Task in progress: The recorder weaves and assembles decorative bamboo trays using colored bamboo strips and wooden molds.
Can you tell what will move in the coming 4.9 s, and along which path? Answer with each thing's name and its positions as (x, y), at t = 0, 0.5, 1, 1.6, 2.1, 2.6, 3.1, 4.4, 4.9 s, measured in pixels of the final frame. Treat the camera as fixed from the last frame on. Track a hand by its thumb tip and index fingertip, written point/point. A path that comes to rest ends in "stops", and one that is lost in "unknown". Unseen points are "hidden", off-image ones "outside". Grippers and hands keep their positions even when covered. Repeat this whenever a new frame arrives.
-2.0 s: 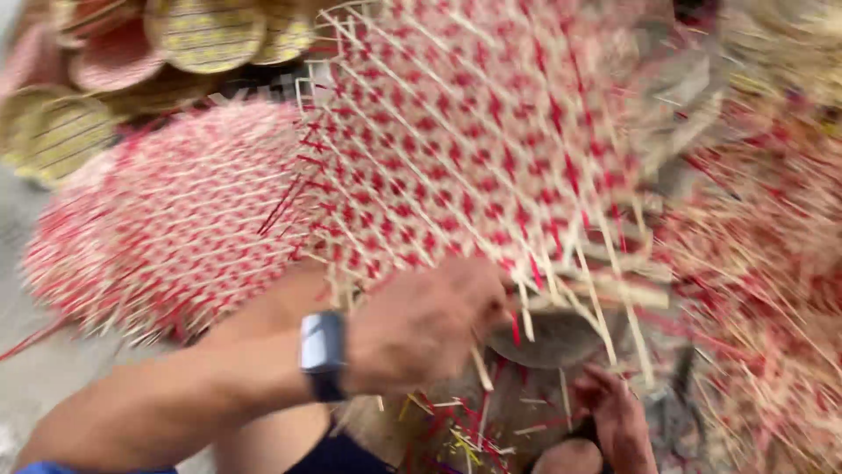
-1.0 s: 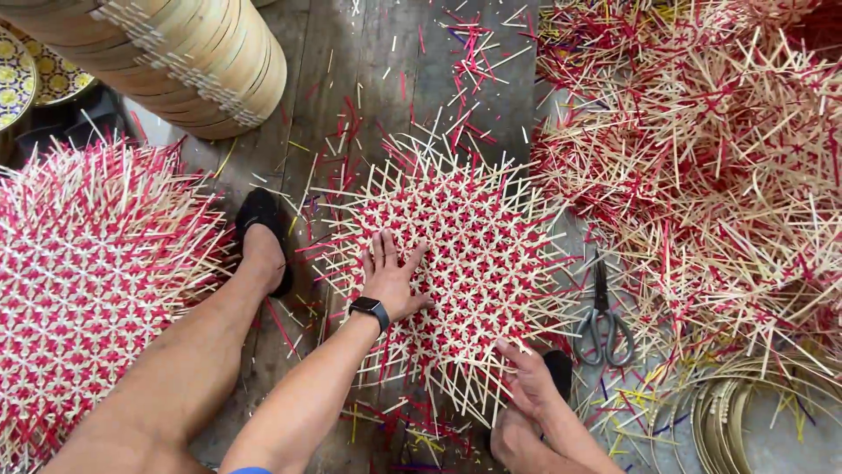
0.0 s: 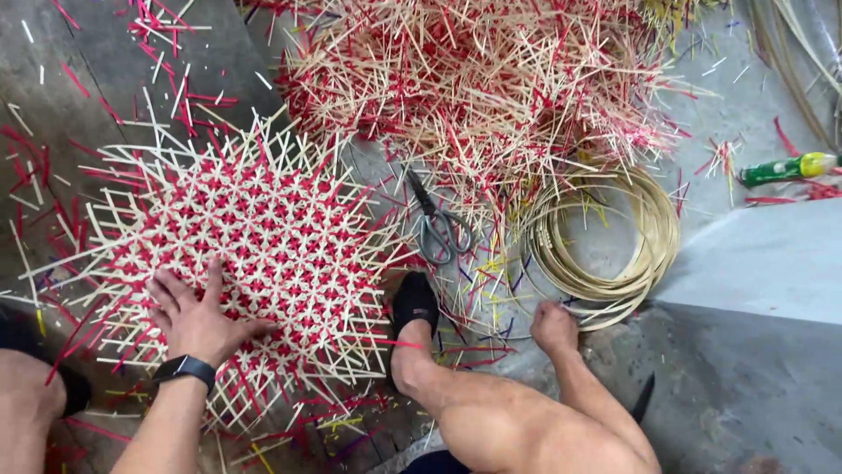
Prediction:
thin bamboo hoop: (599, 257) (592, 263) (274, 209) (263, 281) (251, 294) (250, 279) (229, 225) (257, 266) (264, 271)
left hand: (277, 326)/(213, 257) (272, 320)/(210, 249) (74, 238)/(139, 217) (79, 283)/(105, 300) (91, 292)/(109, 315) (87, 289)/(108, 310) (114, 311)/(145, 326) (179, 302)/(167, 297) (186, 307)/(183, 306)
right hand: (538, 314)/(541, 312) (569, 341)/(570, 337) (423, 304)/(393, 292) (312, 166)/(298, 161) (317, 199)/(304, 198) (340, 186)/(337, 214) (355, 176)/(330, 196) (340, 221)/(342, 213) (345, 223)/(351, 220)

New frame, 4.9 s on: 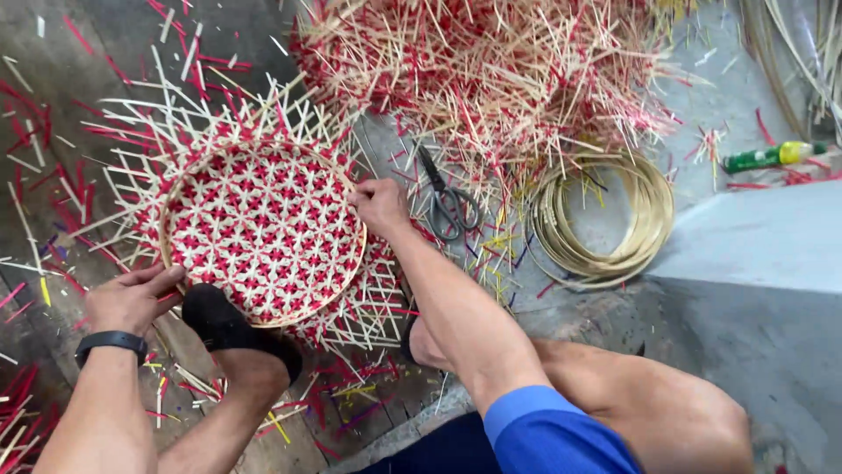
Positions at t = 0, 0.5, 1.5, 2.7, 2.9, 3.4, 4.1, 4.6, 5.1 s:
red and cream woven bamboo mat: (261, 230) (261, 230) (270, 251) (307, 279) (308, 292) (303, 258) (292, 255) (310, 289) (289, 294)
thin bamboo hoop: (263, 233) (256, 233) (271, 256) (308, 277) (309, 291) (304, 256) (292, 254) (310, 288) (289, 294)
round wooden mold: hidden hidden hidden hidden hidden hidden hidden (308, 285) (288, 293)
grey-handled scissors: (446, 200) (446, 200) (446, 200) (446, 200) (446, 200) (446, 200) (446, 200) (446, 200) (429, 238)
left hand: (175, 266)/(169, 266) (169, 264)/(163, 266) (228, 176)/(224, 174) (219, 237)/(223, 257) (215, 242)/(223, 263) (184, 260)/(182, 256) (115, 289)/(152, 288) (164, 314)/(190, 299) (311, 328)/(284, 241)
right hand: (351, 191)/(356, 188) (347, 197)/(353, 194) (284, 328)/(256, 299) (261, 200)/(271, 201) (274, 208)/(277, 198) (475, 248)/(480, 240) (396, 225)/(399, 230) (406, 242)/(389, 247) (437, 271)/(450, 248)

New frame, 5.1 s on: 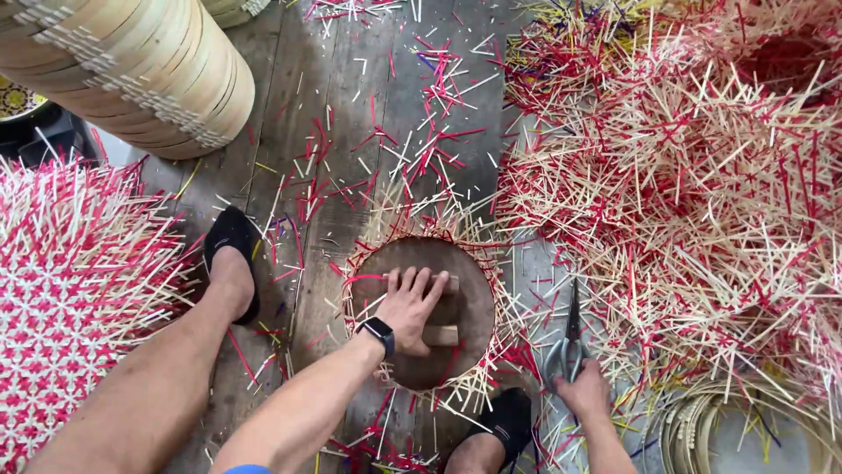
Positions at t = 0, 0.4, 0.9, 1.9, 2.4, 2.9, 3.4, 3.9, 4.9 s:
red and cream woven bamboo mat: (424, 313) (432, 328) (423, 316) (447, 317) (437, 315) (430, 315) (424, 314) (420, 321) (417, 320)
thin bamboo hoop: (424, 313) (432, 328) (423, 316) (447, 317) (437, 315) (430, 315) (424, 314) (420, 321) (417, 320)
round wooden mold: (424, 312) (430, 326) (423, 316) (444, 316) (436, 313) (429, 315) (423, 312) (420, 322) (417, 320)
grey-handled scissors: (570, 345) (582, 359) (605, 331) (530, 378) (534, 344) (540, 327) (527, 318) (534, 325) (518, 312)
left hand: (423, 351)/(444, 271) (408, 358)/(462, 301) (466, 331)/(456, 291) (443, 334)/(441, 279) (477, 300)/(414, 266) (471, 320)/(424, 263) (458, 340)/(440, 271) (442, 359)/(452, 287) (428, 357)/(423, 274)
right hand: (559, 374)/(586, 361) (555, 376)/(568, 372) (545, 348)/(546, 342) (528, 381)/(552, 377) (531, 347)/(556, 330) (543, 333)/(553, 316) (532, 330)/(540, 312) (534, 336)/(540, 308) (525, 325)/(539, 326)

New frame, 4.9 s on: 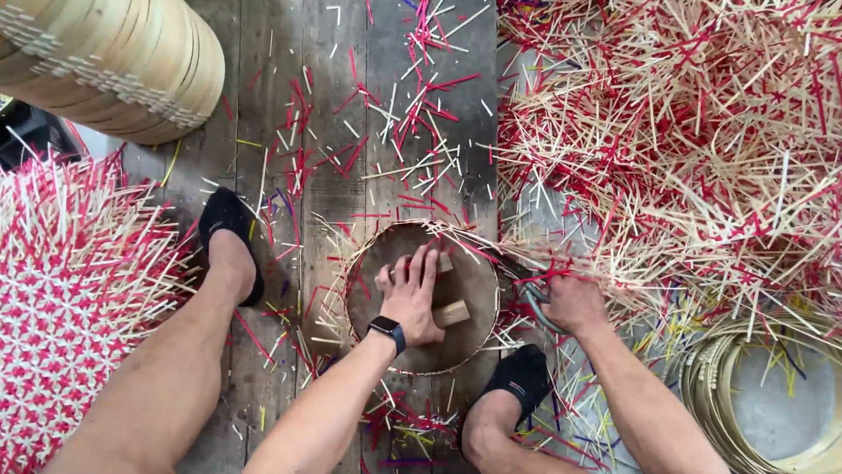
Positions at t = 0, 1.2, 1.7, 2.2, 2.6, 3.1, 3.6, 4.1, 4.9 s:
thin bamboo hoop: (424, 298) (436, 298) (433, 298) (430, 291) (424, 292) (416, 297) (411, 294) (408, 302) (474, 336)
round wooden mold: (424, 298) (436, 298) (433, 298) (430, 291) (424, 292) (416, 297) (411, 294) (408, 302) (474, 336)
grey-handled scissors: (526, 280) (520, 281) (520, 275) (522, 266) (518, 264) (525, 270) (528, 268) (557, 248) (783, 257)
bunch of red and cream bamboo offcuts: (566, 263) (535, 254) (549, 293) (543, 304) (527, 307) (522, 314) (500, 307) (534, 306) (720, 219)
left hand: (438, 333)/(425, 250) (449, 338)/(410, 252) (469, 307)/(403, 257) (463, 329)/(427, 255) (455, 342)/(439, 263) (431, 337)/(455, 277) (432, 327)/(458, 296) (432, 341)/(462, 314) (457, 368)/(471, 333)
right hand: (537, 293)/(551, 292) (524, 278)/(528, 261) (534, 289)/(545, 265) (526, 273)/(536, 259) (536, 282)/(545, 264) (543, 281)/(552, 266) (533, 283)/(541, 260) (565, 281)/(570, 262) (734, 283)/(752, 296)

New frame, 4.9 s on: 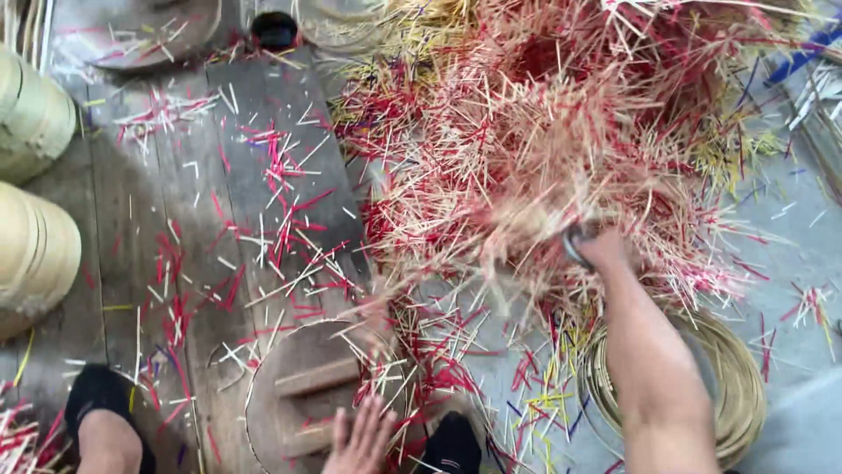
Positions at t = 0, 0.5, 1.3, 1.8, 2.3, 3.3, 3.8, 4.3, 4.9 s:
red and cream woven bamboo mat: hidden hidden hidden hidden hidden hidden hidden (245, 366) (187, 391)
thin bamboo hoop: (322, 399) (322, 399) (327, 359) (344, 371) (320, 402) (308, 390) (275, 387) (209, 388) (180, 395)
round wooden mold: (322, 399) (322, 399) (328, 362) (344, 373) (321, 401) (307, 390) (271, 388) (190, 417) (309, 435)
grey-handled scissors: (574, 242) (547, 291) (499, 379) stops
left hand: (384, 446)/(381, 404) (455, 364)/(447, 337) (326, 315)/(319, 310) (363, 333)/(352, 332) (255, 369)/(249, 368) (292, 442)/(299, 435) (298, 441)/(291, 428) (231, 420)/(225, 386) (165, 420)/(177, 401)
right hand: (562, 273)/(580, 277) (526, 374)/(528, 365) (401, 375)/(413, 366) (419, 379)/(422, 375) (406, 390)/(417, 379) (407, 389)/(408, 397) (378, 379)/(379, 365) (298, 397)/(311, 350) (424, 409)/(418, 375)

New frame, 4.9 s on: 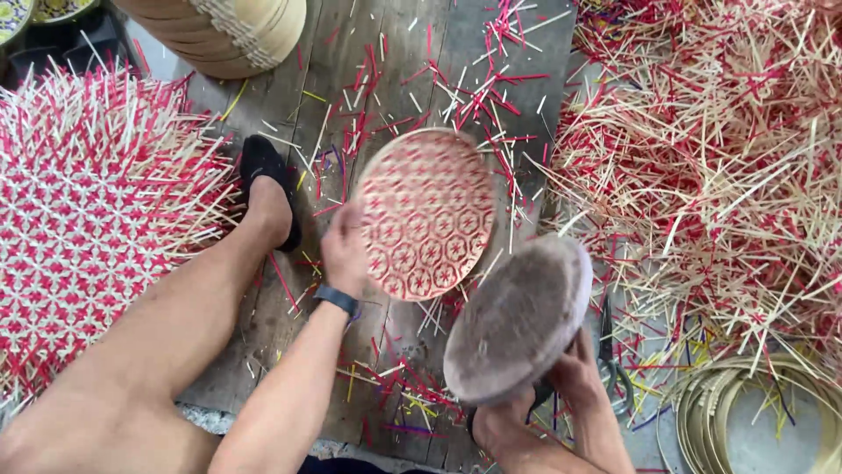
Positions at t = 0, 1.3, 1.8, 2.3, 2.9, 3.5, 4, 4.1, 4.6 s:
red and cream woven bamboo mat: (424, 215) outside stops
thin bamboo hoop: (424, 215) outside stops
round wooden mold: (517, 319) (466, 312) (466, 312) (466, 312) hidden hidden hidden hidden hidden
red and cream woven bamboo mat: (79, 237) outside outside hidden (475, 289) (504, 277) (514, 286) (517, 289) (579, 284)
left hand: (364, 221)/(369, 210) (203, 337)/(151, 284) outside outside (477, 387)/(468, 360) (466, 294)/(473, 232) (465, 321)/(490, 238) (460, 319)/(491, 238) (478, 306)/(508, 234)

